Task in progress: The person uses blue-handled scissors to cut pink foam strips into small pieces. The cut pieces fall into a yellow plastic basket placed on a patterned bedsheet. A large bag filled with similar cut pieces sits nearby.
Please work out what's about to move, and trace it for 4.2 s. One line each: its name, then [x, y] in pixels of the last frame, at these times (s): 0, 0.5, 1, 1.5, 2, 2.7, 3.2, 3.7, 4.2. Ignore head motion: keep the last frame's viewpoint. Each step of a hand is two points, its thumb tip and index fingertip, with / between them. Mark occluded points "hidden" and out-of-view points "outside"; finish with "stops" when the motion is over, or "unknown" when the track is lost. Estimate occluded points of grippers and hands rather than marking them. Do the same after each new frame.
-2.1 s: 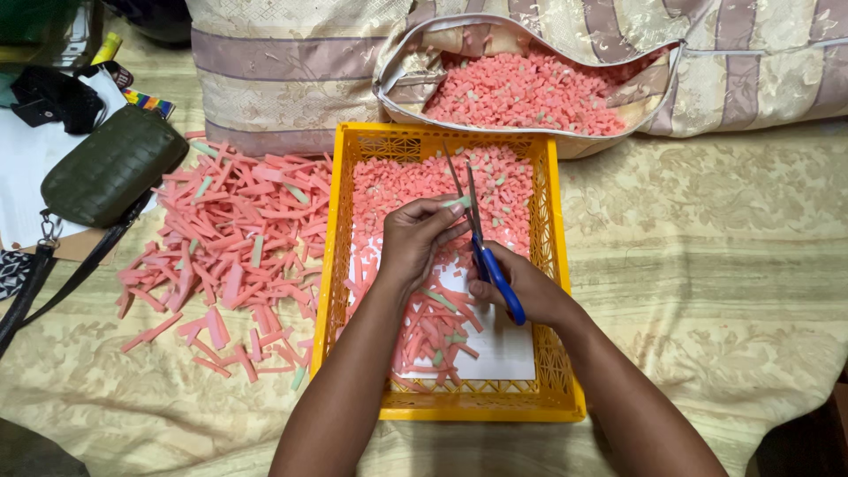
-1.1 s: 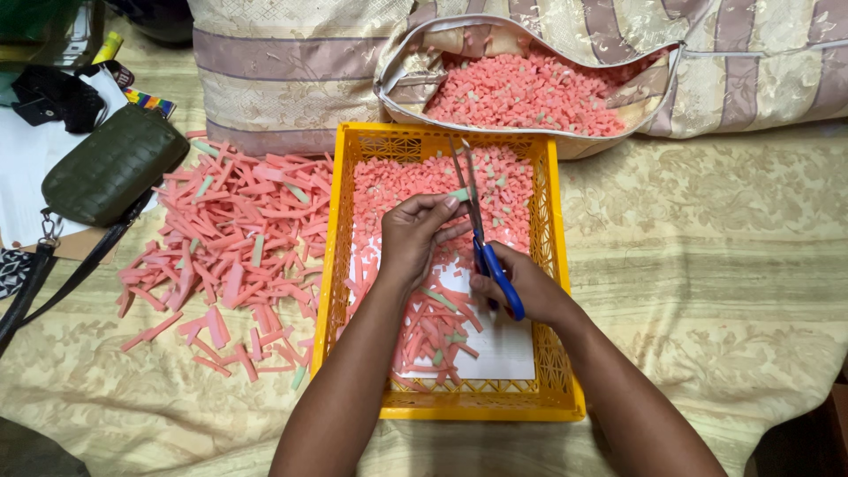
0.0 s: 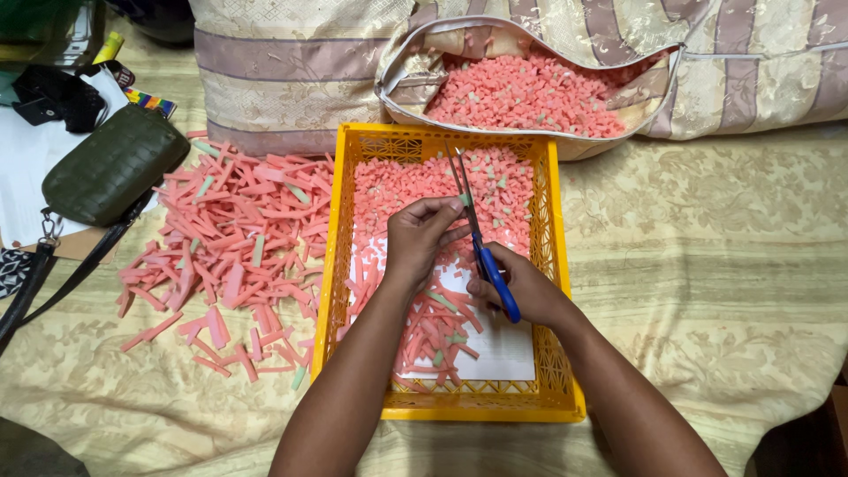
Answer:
blue-handled scissors: [478, 241] [519, 215] [522, 211] [523, 211] [506, 222] [483, 240] [479, 238] [495, 226] [484, 239]
long pale green foam strip: [443, 299] [443, 299] [442, 299] [458, 225] [459, 208] [459, 203] [442, 210] [450, 200] [452, 202]
left hand: [453, 205]/[457, 204] [440, 221]/[436, 220] [424, 295]/[425, 284] [445, 233]/[449, 217] [447, 214]/[442, 198] [454, 213]/[455, 201] [456, 212]/[451, 193] [448, 206]/[448, 199] [451, 207]/[450, 199]
right hand: [467, 285]/[469, 268] [505, 241]/[490, 225] [511, 233]/[493, 224] [510, 235]/[494, 223] [489, 250]/[484, 232] [469, 278]/[471, 250] [463, 285]/[467, 251] [480, 261]/[477, 257] [473, 277]/[473, 266]

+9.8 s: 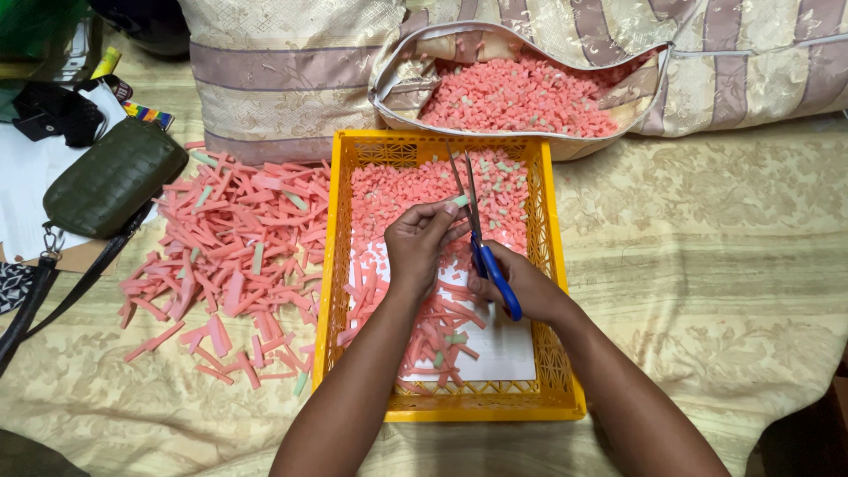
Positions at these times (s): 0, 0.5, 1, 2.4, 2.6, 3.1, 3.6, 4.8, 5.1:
blue-handled scissors: [478, 241] [478, 242] [477, 241] [529, 208] [529, 207] [505, 222] [482, 239] stops
long pink foam strip: hidden hidden hidden [461, 287] [457, 266] [432, 212] [440, 208] stops
left hand: [449, 209]/[451, 205] [452, 209]/[456, 203] [455, 210]/[459, 203] [447, 287]/[451, 281] [463, 271]/[456, 259] [448, 213]/[444, 205] [444, 206]/[450, 205] [452, 207]/[458, 203] [451, 205]/[457, 200]
right hand: [467, 283]/[470, 270] [469, 283]/[468, 268] [469, 286]/[471, 276] [515, 230]/[498, 222] [515, 232]/[498, 221] [489, 249]/[483, 239] [470, 274]/[470, 270] [467, 283]/[468, 267] [471, 281]/[468, 265]

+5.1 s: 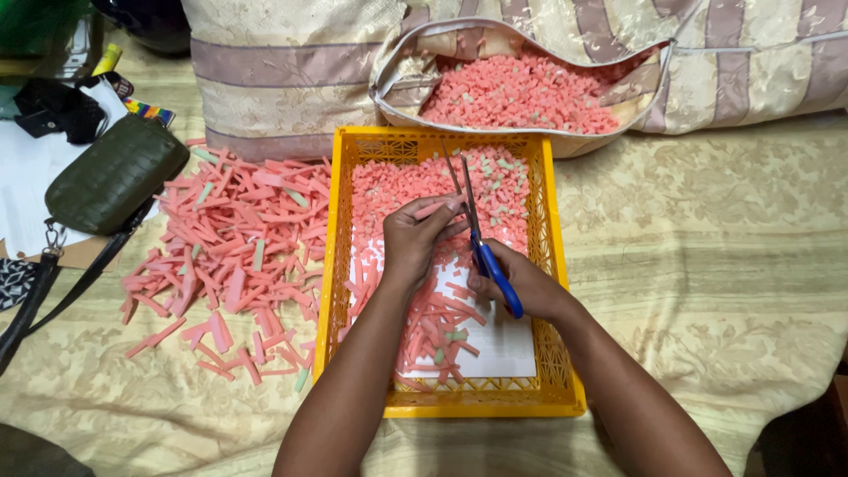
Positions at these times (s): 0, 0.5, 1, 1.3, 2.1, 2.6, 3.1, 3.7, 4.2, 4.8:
long pink foam strip: [439, 207] [447, 207] [448, 207] [447, 208] [455, 203] stops

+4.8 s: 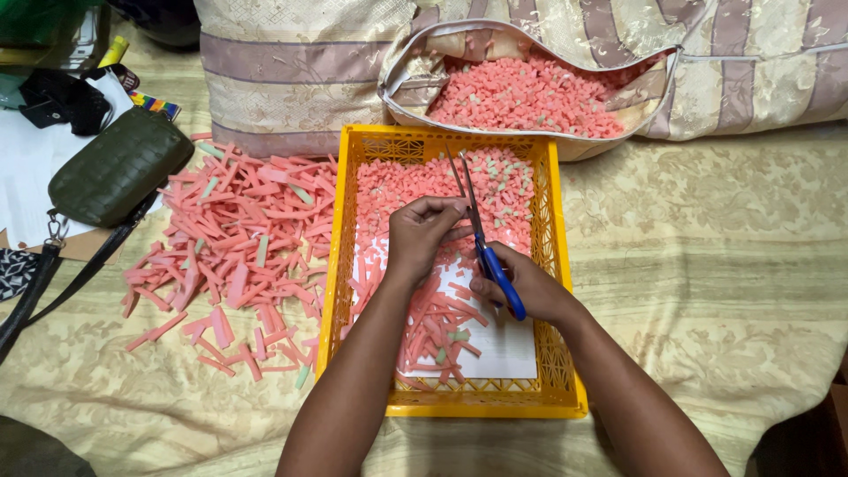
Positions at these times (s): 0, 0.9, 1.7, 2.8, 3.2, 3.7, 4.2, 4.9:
blue-handled scissors: [480, 240] [518, 209] [498, 220] [482, 237] stops
thin pink foam strip: hidden hidden [436, 214] [458, 197] [460, 197] stops
left hand: [456, 206]/[462, 203] [444, 284]/[452, 274] [451, 217]/[446, 219] [449, 201]/[451, 202] [452, 203]/[457, 201] stops
right hand: [471, 284]/[470, 261] [504, 236]/[490, 225] [481, 256]/[480, 236] [471, 275]/[475, 270] [471, 276]/[474, 266] [470, 281]/[471, 264] [473, 278]/[470, 256] [470, 280]/[472, 267]

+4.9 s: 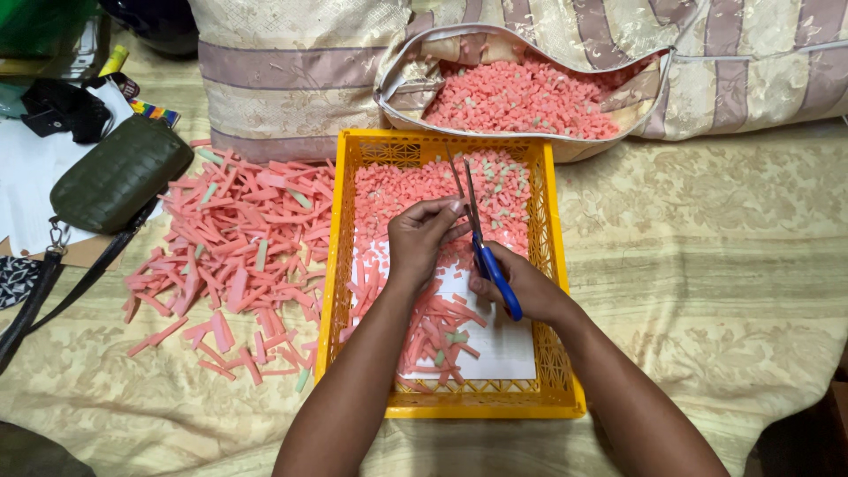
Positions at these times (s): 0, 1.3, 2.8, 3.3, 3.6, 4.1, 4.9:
blue-handled scissors: [478, 241] [514, 212] [477, 241] stops
left hand: [453, 207]/[458, 202] [429, 277]/[431, 266] [438, 204]/[445, 206] [439, 205]/[446, 205] [439, 207]/[446, 207] [443, 207]/[450, 206] [450, 208]/[457, 205]
right hand: [469, 282]/[470, 269] [494, 243]/[491, 229] [472, 278]/[466, 262] [469, 280]/[467, 265] [468, 282]/[472, 276] [467, 279]/[473, 277] [467, 284]/[470, 267]

